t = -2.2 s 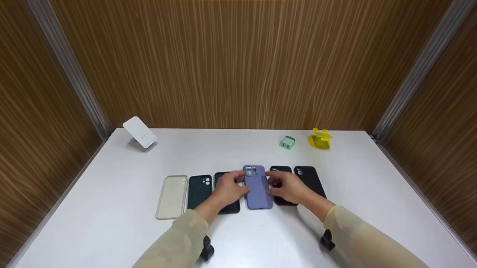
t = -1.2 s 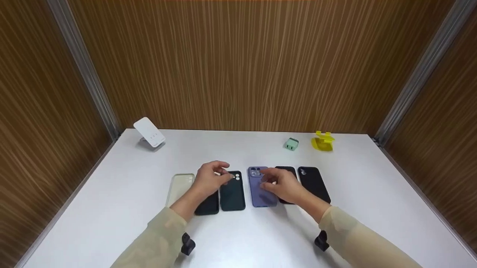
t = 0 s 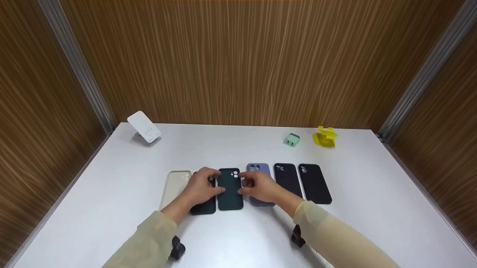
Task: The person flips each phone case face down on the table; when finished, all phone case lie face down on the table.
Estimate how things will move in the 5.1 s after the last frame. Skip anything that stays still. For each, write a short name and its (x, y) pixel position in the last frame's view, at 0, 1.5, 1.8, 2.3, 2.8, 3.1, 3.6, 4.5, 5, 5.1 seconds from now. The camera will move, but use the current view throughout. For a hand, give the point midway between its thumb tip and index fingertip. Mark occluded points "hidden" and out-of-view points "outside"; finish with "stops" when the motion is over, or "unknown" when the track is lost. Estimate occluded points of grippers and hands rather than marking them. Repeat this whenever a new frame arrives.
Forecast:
dark green phone case: (230, 189) (231, 188) (232, 186) (233, 186) (233, 186) (234, 186) (236, 184) (243, 182) (245, 180) (246, 178)
left hand: (227, 179) (227, 178) (230, 174) (231, 173) (232, 172) (234, 171) (236, 171) (247, 176) (247, 173) (247, 171)
right hand: (242, 182) (243, 183) (244, 183) (243, 184) (242, 183) (242, 182) (241, 172) (247, 166) (251, 164) (252, 162)

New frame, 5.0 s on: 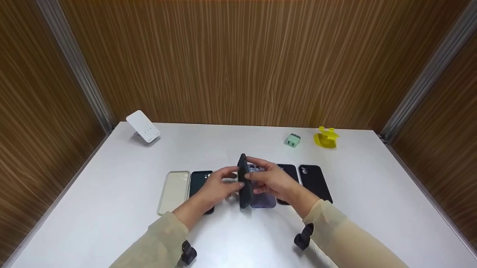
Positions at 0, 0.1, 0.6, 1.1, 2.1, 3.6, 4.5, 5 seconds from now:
dark green phone case: (244, 181) (246, 179) (239, 174) (235, 177) (233, 184) stops
left hand: (247, 174) (246, 172) (235, 167) (227, 167) (227, 175) (209, 166) (197, 177) (200, 180)
right hand: (250, 165) (252, 164) (253, 163) (249, 169) (246, 177) (240, 171) (217, 182) (215, 186)

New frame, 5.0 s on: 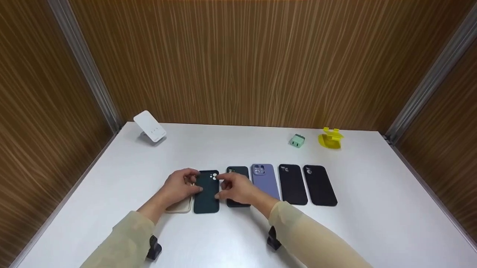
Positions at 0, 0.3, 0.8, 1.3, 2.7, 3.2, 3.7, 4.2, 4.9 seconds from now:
dark green phone case: (206, 191) (207, 192) (206, 191) (206, 190) (210, 188) (211, 188) (210, 185) (216, 185) (217, 177)
left hand: (205, 179) (205, 179) (204, 179) (203, 177) (209, 170) (210, 169) (211, 166) (219, 173) (217, 167)
right hand: (220, 185) (220, 188) (220, 187) (221, 188) (221, 187) (220, 181) (223, 170) (221, 168) (225, 160)

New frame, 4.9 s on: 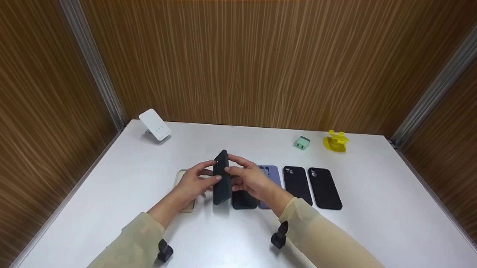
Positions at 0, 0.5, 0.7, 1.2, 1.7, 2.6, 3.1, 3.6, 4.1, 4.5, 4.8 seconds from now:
dark green phone case: (222, 178) (219, 178) (217, 179) (215, 182) (215, 184) (216, 187) stops
left hand: (222, 168) (214, 167) (213, 167) (212, 169) (212, 171) (213, 174) (213, 174) (213, 174) (213, 175) (204, 165) (187, 163)
right hand: (230, 161) (232, 165) (232, 168) (231, 172) (230, 174) (230, 178) (230, 179) (230, 179) (230, 179) (232, 174) (226, 169)

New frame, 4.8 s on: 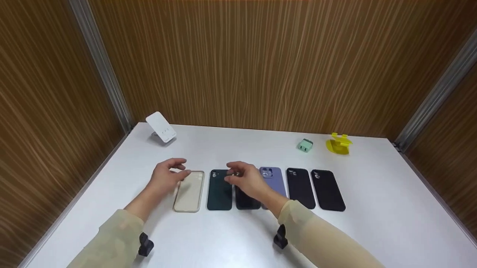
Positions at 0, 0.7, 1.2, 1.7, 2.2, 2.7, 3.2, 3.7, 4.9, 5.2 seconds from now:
cream phone case: (189, 191) (189, 191) (189, 191) (188, 191) (189, 191) (189, 190) (192, 187) (192, 186) (203, 185) (204, 184)
left hand: (192, 164) (191, 174) (191, 177) (191, 178) (189, 178) (189, 176) (194, 170) (195, 167) (209, 174) (209, 175)
right hand: (229, 170) (204, 174) (202, 184) (203, 185) (203, 187) (203, 187) (202, 187) (203, 181) (209, 167) (210, 166)

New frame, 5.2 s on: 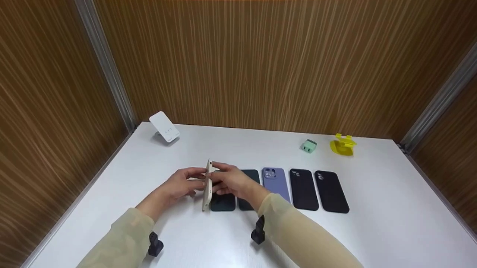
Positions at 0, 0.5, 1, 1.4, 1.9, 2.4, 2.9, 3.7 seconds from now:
cream phone case: (207, 185) (207, 177) (202, 176) (199, 178) (197, 180) stops
left hand: (212, 175) (209, 169) (199, 164) (197, 166) (196, 169) (196, 170) (196, 171) (194, 166)

